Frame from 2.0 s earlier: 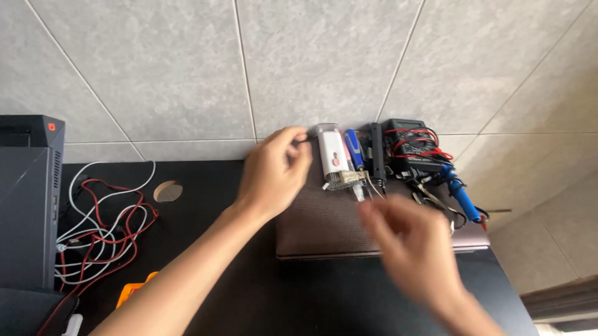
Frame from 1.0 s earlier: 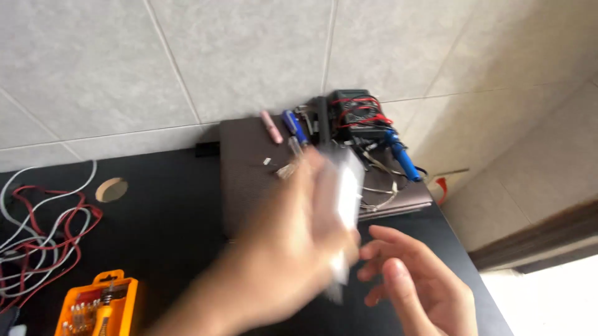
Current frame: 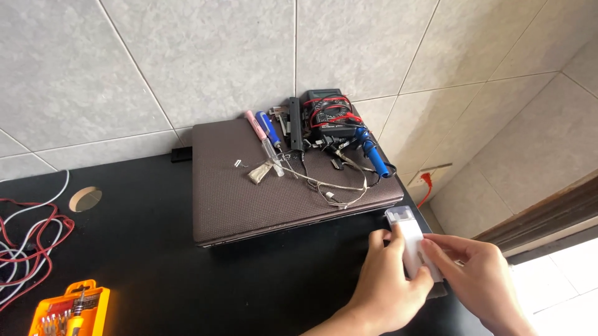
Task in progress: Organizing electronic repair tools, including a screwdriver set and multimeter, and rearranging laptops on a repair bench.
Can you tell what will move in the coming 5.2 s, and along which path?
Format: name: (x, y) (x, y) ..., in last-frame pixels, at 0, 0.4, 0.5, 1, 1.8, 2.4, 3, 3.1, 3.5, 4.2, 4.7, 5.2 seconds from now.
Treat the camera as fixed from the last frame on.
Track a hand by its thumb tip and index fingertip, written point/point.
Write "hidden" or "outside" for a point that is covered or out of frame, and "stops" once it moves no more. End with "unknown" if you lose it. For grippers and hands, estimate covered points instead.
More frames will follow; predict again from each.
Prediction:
gray laptop display cable: (320, 184) (320, 184) (320, 184) (278, 173) (261, 212) (210, 270) (175, 256) (157, 253) (123, 182) (167, 198) (179, 204) (161, 199)
left hand: (425, 270)/(402, 226) (409, 277)/(399, 235) (366, 245)/(370, 224) (261, 175)/(254, 158) (267, 235)/(274, 212) (209, 230)/(245, 244) (194, 227)/(224, 239) (150, 211)/(183, 229) (124, 131)/(146, 148) (160, 163)/(142, 156) (168, 173)/(158, 162) (140, 186)/(138, 173)
right hand: (426, 245)/(421, 245) (431, 237)/(429, 231) (425, 227)/(421, 220) (310, 186)/(308, 177) (300, 217)/(304, 214) (275, 244)/(289, 232) (198, 275)/(193, 266) (195, 280)/(188, 265) (212, 313)/(208, 301) (218, 312)/(216, 303) (225, 302)/(219, 291) (306, 123)/(331, 109)

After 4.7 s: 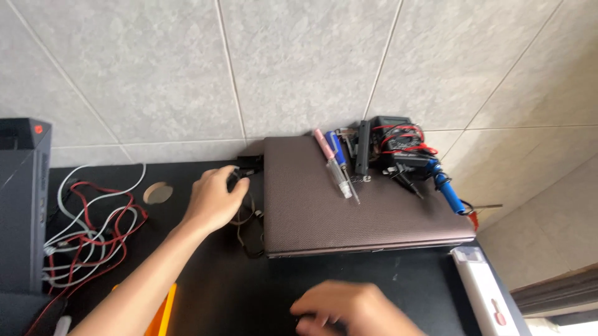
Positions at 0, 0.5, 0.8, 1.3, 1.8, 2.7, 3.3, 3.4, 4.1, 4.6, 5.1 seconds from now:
black multimeter with red leads: (400, 143) (395, 137) (393, 138) (401, 134) (427, 136) (422, 163) (428, 179) (430, 180) (381, 192) (167, 228) (171, 214)
blue soldering iron: (446, 189) (446, 189) (446, 189) (446, 189) (470, 197) (495, 230) (529, 250) (529, 250) (470, 217) (358, 200) (251, 201)
left hand: (243, 178)/(230, 167) (226, 188)/(219, 176) (228, 209)/(227, 192) (242, 216)/(241, 198) (259, 215)/(260, 198) (394, 217)/(388, 196) (443, 197)/(435, 213) (442, 199)/(431, 216) (360, 205)/(355, 229) (155, 234)/(143, 248) (157, 215)/(155, 228)
right hand: (305, 318)/(298, 305) (384, 148)/(409, 136) (378, 154)/(400, 143) (393, 144)/(412, 129) (422, 130)/(424, 137) (414, 180)/(416, 162) (431, 227)/(438, 158) (444, 242)/(432, 159) (459, 232)/(446, 198) (340, 213)/(331, 177) (219, 175)/(227, 156)

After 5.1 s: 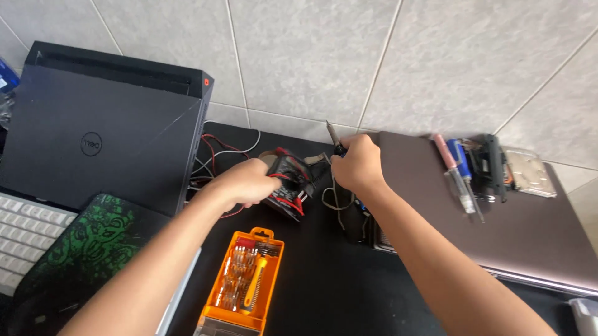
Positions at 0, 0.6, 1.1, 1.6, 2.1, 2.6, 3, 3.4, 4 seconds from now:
blue soldering iron: (357, 191) (338, 179) (346, 169) (350, 182) (355, 195) stops
small clear plastic tube: (462, 192) (462, 192) (462, 192) (462, 192) (462, 192) (462, 203) (362, 177) (258, 211) (261, 234)
left hand: (281, 182)/(271, 193) (280, 179)/(272, 191) (283, 176)/(275, 185) (285, 177)/(270, 177) (293, 156)/(275, 158) (350, 168)/(346, 166) (329, 167)/(333, 168) (258, 175)/(268, 175) (243, 185)/(255, 184)
right hand: (333, 159)/(340, 143) (340, 172)/(345, 157) (337, 186)/(338, 181) (340, 160)/(339, 160) (450, 168)/(456, 171) (439, 184)/(450, 184) (373, 174)/(363, 176) (269, 220)/(259, 219) (404, 164)/(401, 158)

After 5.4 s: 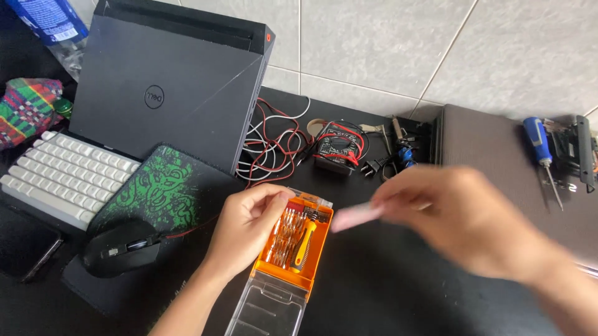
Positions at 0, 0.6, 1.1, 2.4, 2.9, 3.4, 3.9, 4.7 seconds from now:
pink pen-shaped tool: (360, 216) (309, 182) (306, 187) (288, 188) stops
bunch of laptop parts with hard drive: (575, 151) (575, 151) (575, 151) (569, 138) (572, 139) (569, 142) (568, 147) outside
left hand: (286, 197)/(297, 198) (269, 187)/(282, 185) (270, 189)/(281, 188) (544, 175)/(549, 178) (565, 150)/(549, 139) (548, 145)/(542, 134) (550, 144)/(545, 133) (536, 147)/(536, 134)
right hand: (387, 207)/(379, 207) (323, 186)/(321, 179) (321, 190)/(317, 184) (548, 142)/(585, 128) (555, 147)/(588, 140) (553, 156)/(596, 134) (540, 156)/(579, 145) (594, 159)/outside

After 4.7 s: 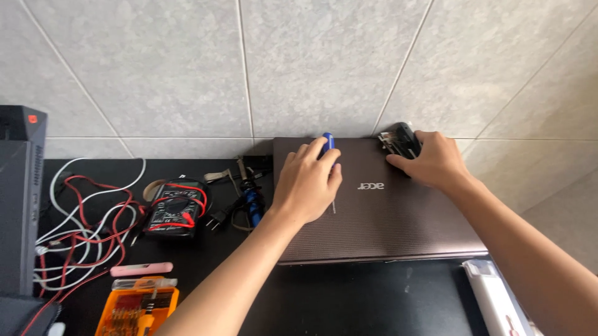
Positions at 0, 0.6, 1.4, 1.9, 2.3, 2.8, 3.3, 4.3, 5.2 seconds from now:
black multimeter with red leads: (176, 209) (176, 209) (203, 245) (198, 260) (171, 248) (175, 243) (178, 238) stops
bunch of laptop parts with hard drive: (402, 143) (384, 150) (176, 164) (182, 162) (185, 171) (187, 175) (203, 170) stops
blue-handled screwdriver: (328, 145) (328, 145) (328, 145) (328, 145) (328, 145) (328, 145) (328, 145) (485, 196) (481, 210)
left hand: (338, 167)/(338, 155) (245, 166)/(244, 148) (210, 220)/(190, 203) (233, 192)/(226, 181) (235, 221)/(227, 208) (224, 235)/(212, 224) (213, 242)/(210, 223) (279, 237)/(274, 206) (302, 203)/(282, 224)
right hand: (389, 160)/(411, 149) (373, 163)/(384, 159) (186, 180)/(177, 145) (191, 175)/(180, 142) (192, 188)/(187, 153) (202, 193)/(189, 153) (203, 165)/(210, 124) (504, 205)/(487, 204) (468, 209)/(491, 246)

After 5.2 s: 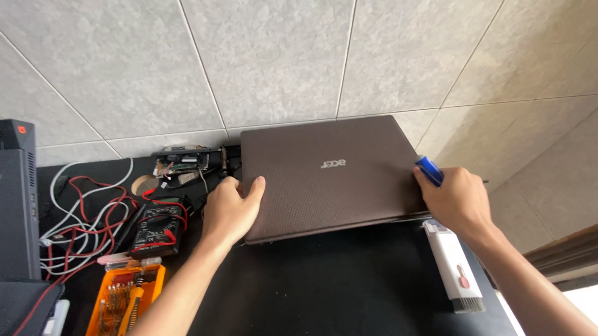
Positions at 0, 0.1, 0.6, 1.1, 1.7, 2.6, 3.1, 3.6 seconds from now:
blue-handled screwdriver: (431, 172) (433, 172) (476, 313) outside outside outside stops
brown Acer laptop: (335, 177) (334, 179) (329, 285) outside outside outside outside outside
left hand: (260, 179)/(246, 200) (255, 177)/(246, 203) (217, 297)/(199, 320) outside outside outside outside outside
right hand: (417, 172)/(438, 203) (422, 171)/(446, 206) (451, 300)/(469, 321) outside outside outside outside outside

